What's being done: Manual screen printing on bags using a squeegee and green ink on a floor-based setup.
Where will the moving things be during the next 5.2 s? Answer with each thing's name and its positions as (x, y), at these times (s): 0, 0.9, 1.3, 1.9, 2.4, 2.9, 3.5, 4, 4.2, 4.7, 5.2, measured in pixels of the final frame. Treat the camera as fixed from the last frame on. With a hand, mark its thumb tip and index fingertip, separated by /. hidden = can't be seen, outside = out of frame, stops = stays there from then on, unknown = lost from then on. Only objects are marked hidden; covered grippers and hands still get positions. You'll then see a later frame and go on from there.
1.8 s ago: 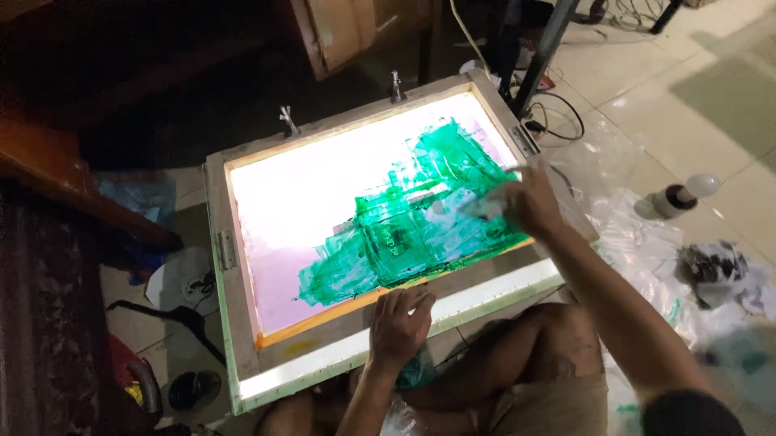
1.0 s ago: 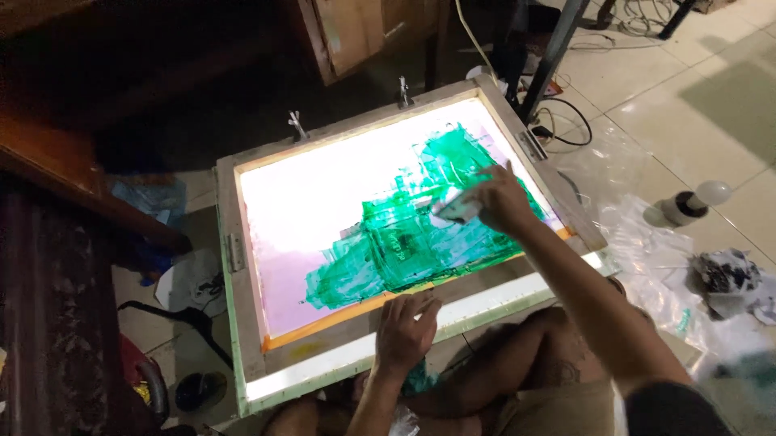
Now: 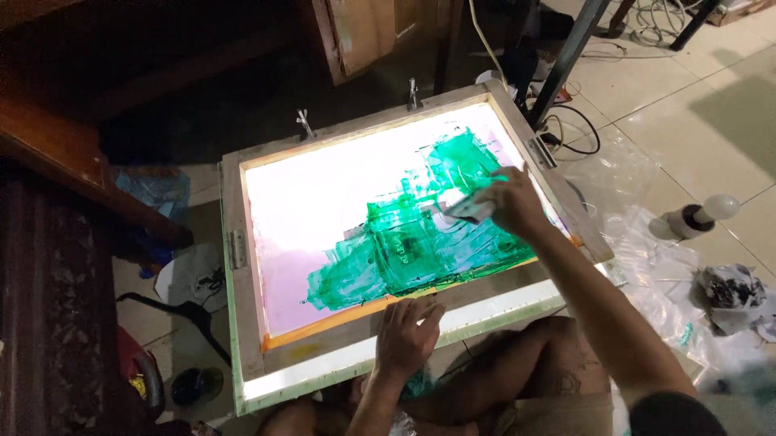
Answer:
small metal-handled squeegee: (469, 208) (459, 199) (462, 189) (476, 205) (470, 205) (459, 207) (463, 195) (439, 226) (442, 220) (442, 222) (447, 208)
right hand: (485, 202)/(476, 196) (475, 199)/(465, 193) (482, 186)/(469, 181) (493, 197)/(489, 186) (486, 202)/(474, 195) (473, 208)/(468, 202) (476, 195)/(466, 190) (457, 215)/(447, 212) (458, 208)/(451, 207) (458, 198)/(453, 189) (465, 204)/(464, 206)

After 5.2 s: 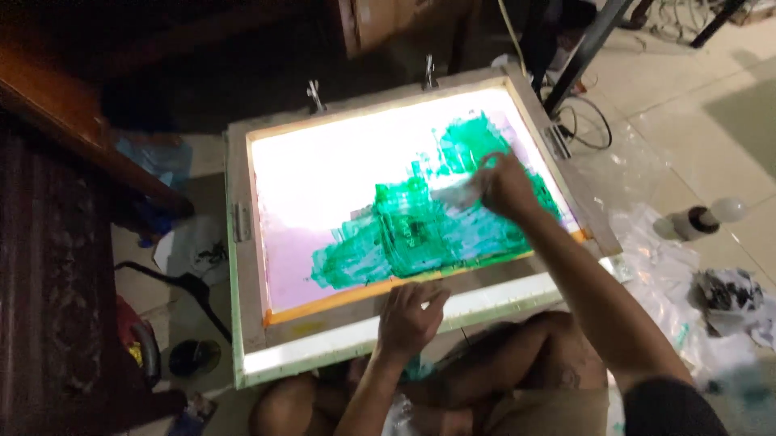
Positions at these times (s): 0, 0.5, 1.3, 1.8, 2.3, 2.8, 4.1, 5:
small metal-handled squeegee: (457, 194) (479, 205) (450, 250) (457, 216) (456, 207) (480, 235) (501, 189) (537, 212)
right hand: (476, 191)/(475, 193) (492, 211)/(491, 203) (471, 241)/(462, 240) (469, 210)/(463, 215) (471, 200)/(465, 204) (503, 234)/(495, 230) (525, 191)/(514, 185) (557, 207)/(556, 189)

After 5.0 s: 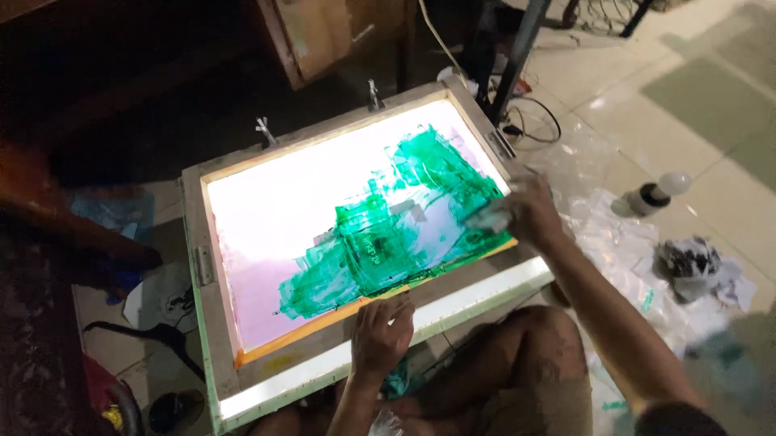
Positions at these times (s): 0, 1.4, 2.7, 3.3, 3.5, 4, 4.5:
small metal-handled squeegee: (489, 218) (459, 236) (502, 224) (462, 196) (453, 190) (487, 227) (425, 199)
right hand: (506, 211)/(503, 194) (475, 235)/(468, 230) (513, 223)/(504, 217) (476, 191)/(470, 188) (470, 184)/(462, 184) (499, 234)/(493, 220) (446, 193)/(437, 192)

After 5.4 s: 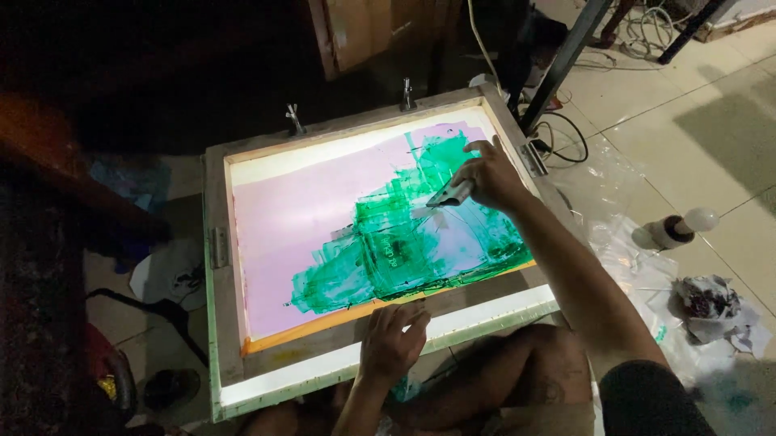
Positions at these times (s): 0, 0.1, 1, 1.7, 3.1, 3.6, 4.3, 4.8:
small metal-handled squeegee: (451, 194) (454, 192) (436, 278) (445, 293) (435, 173) (441, 182) (395, 206) (400, 202)
left hand: (420, 329)/(426, 313) (419, 328)/(424, 312) (427, 321)/(428, 322) (425, 323)/(427, 323) (421, 330)/(426, 316) (422, 324)/(424, 325) stops
right hand: (464, 190)/(458, 186) (469, 187)/(462, 184) (449, 277)/(441, 272) (459, 291)/(449, 283) (453, 186)/(455, 188) (459, 189)/(455, 179) (410, 213)/(410, 209) (412, 211)/(416, 204)

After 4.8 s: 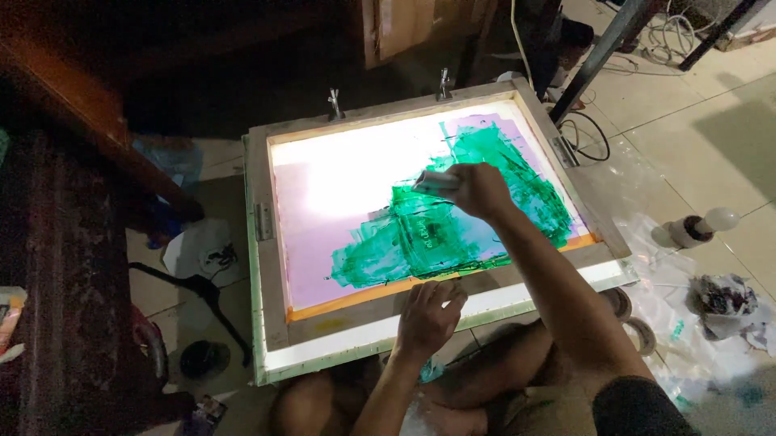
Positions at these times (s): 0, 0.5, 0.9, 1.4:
small metal-handled squeegee: (436, 184) (449, 195) (424, 200) (412, 205)
right hand: (447, 192)/(451, 186) (463, 202)/(463, 194) (438, 204)/(435, 197) (425, 206)/(432, 211)

